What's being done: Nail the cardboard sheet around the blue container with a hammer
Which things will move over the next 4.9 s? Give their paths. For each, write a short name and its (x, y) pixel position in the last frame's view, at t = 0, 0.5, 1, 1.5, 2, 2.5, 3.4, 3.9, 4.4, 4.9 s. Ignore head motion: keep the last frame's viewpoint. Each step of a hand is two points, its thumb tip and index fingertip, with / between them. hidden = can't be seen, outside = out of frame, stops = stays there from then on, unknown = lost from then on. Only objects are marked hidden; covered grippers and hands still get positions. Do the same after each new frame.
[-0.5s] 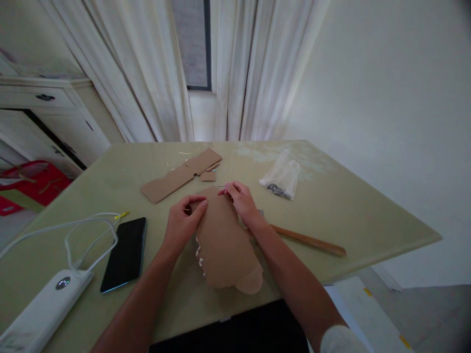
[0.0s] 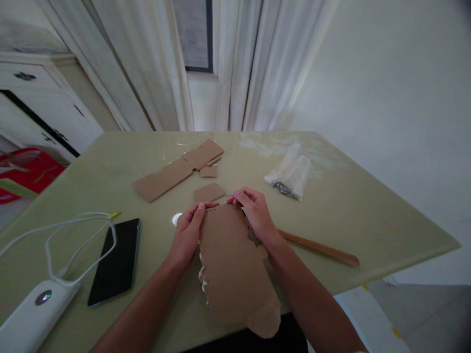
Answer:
large brown cardboard sheet with red back: (233, 267) (229, 273) (231, 273) (231, 273) stops
thin metal nail: (230, 196) (233, 200) (232, 204) (223, 208) (222, 209) (219, 207) stops
left hand: (207, 203)/(215, 205) (209, 202)/(218, 207) (217, 211)/(219, 208) (217, 211)/(219, 208) (214, 214)/(221, 210) (214, 214)/(219, 208) (220, 221)/(220, 209) stops
right hand: (233, 191)/(234, 204) (235, 193)/(234, 205) (232, 199)/(232, 203) (227, 206)/(229, 212) (223, 207)/(225, 211) (222, 203)/(221, 209) (223, 205)/(215, 210) stops

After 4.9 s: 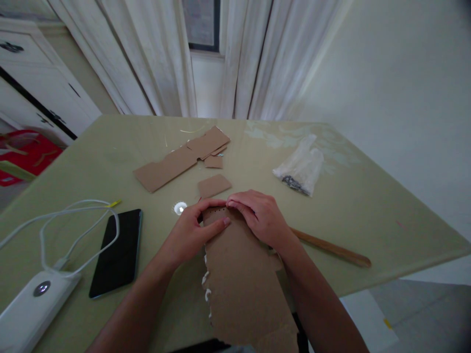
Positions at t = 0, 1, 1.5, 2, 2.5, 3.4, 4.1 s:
large brown cardboard sheet with red back: (244, 279) (244, 287) (245, 289) (243, 287) stops
left hand: (229, 218)/(229, 205) (230, 209)/(231, 206) (230, 211)/(232, 210) (234, 221)/(231, 208) (234, 219)/(230, 205) (230, 215)/(229, 207) (228, 209)/(232, 206)
right hand: (230, 203)/(223, 205) (231, 204)/(223, 208) (229, 208)/(224, 212) (228, 203)/(222, 208) (228, 203)/(221, 207) (227, 206)/(219, 202) (228, 207)/(215, 195)

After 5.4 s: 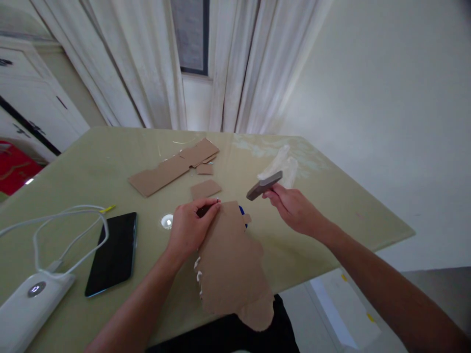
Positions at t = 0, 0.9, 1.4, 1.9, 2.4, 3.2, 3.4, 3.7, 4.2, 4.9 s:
hammer with wooden handle: (294, 208) (261, 196) (264, 196) stops
right hand: (267, 193)/(263, 199) (229, 186)/(229, 189) (230, 186)/(231, 188) (229, 189)/(232, 189) (230, 188)/(232, 189) (232, 185)/(234, 186) (231, 191)/(235, 191) stops

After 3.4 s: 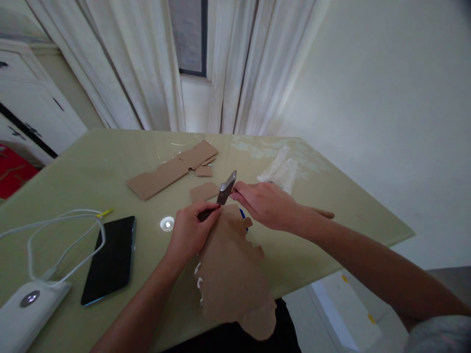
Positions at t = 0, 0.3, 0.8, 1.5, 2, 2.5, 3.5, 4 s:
hammer with wooden handle: (271, 201) (272, 200) (269, 199) (268, 201) (269, 200) (267, 205) (265, 208) (264, 208)
right hand: (232, 193)/(235, 193) (231, 192)/(236, 193) (229, 192)/(233, 191) (230, 193)/(235, 193) (233, 190)/(236, 191) (230, 197)/(234, 196) stops

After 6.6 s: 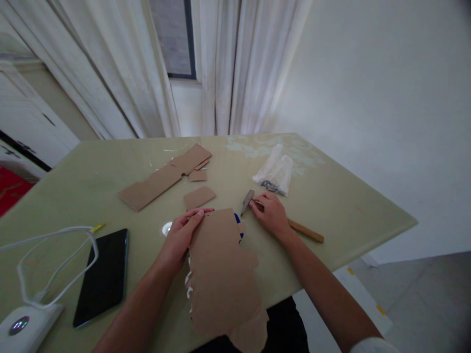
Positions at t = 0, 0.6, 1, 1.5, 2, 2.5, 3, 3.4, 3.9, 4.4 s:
large brown cardboard sheet with red back: (222, 277) (224, 278) (221, 265) (218, 248) (219, 248) (219, 248) (218, 248) (221, 250) (150, 290) (164, 281)
thin metal nail: hidden hidden hidden (211, 205) (212, 207) (213, 208) (213, 207) (211, 210) (168, 242) (181, 239)
left hand: (209, 211)/(211, 210) (200, 205)/(210, 211) (200, 209)/(205, 211) (192, 211)/(201, 216) (194, 216)/(202, 216) (202, 220)/(208, 219) (202, 219)/(206, 220) (193, 216)/(197, 219) (157, 208)/(179, 221) (173, 206)/(180, 226)
right hand: (251, 201)/(251, 201) (214, 205)/(217, 210) (218, 202)/(222, 208) (220, 202)/(224, 209) (221, 203)/(226, 209) (220, 206)/(227, 211) (222, 205)/(229, 211) (241, 195)/(228, 216) (237, 195)/(235, 212) (234, 200)/(229, 215)

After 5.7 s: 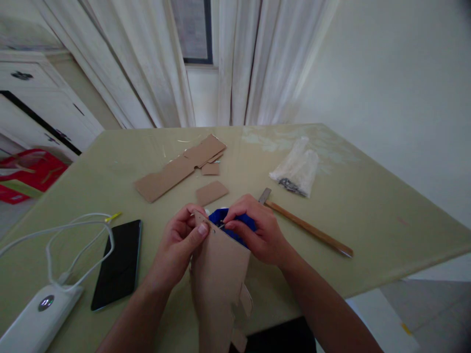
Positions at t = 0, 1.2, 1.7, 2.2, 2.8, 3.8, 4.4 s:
large brown cardboard sheet with red back: (219, 290) (224, 294) (219, 286) (224, 285) (225, 286) (226, 285) (230, 282)
thin metal nail: (222, 225) (214, 240) (225, 212) (221, 218) (219, 218) (220, 216) hidden
left hand: (208, 225)/(204, 222) (213, 226)/(205, 225) (209, 215)/(203, 220) (213, 216)/(207, 221) (214, 218)/(209, 222) (213, 218)/(207, 223) (216, 222)/(211, 225)
right hand: (226, 225)/(224, 225) (227, 232)/(222, 232) (236, 228)/(235, 213) (227, 229)/(225, 227) (227, 229)/(223, 228) (228, 224)/(225, 222) (227, 225)/(232, 219)

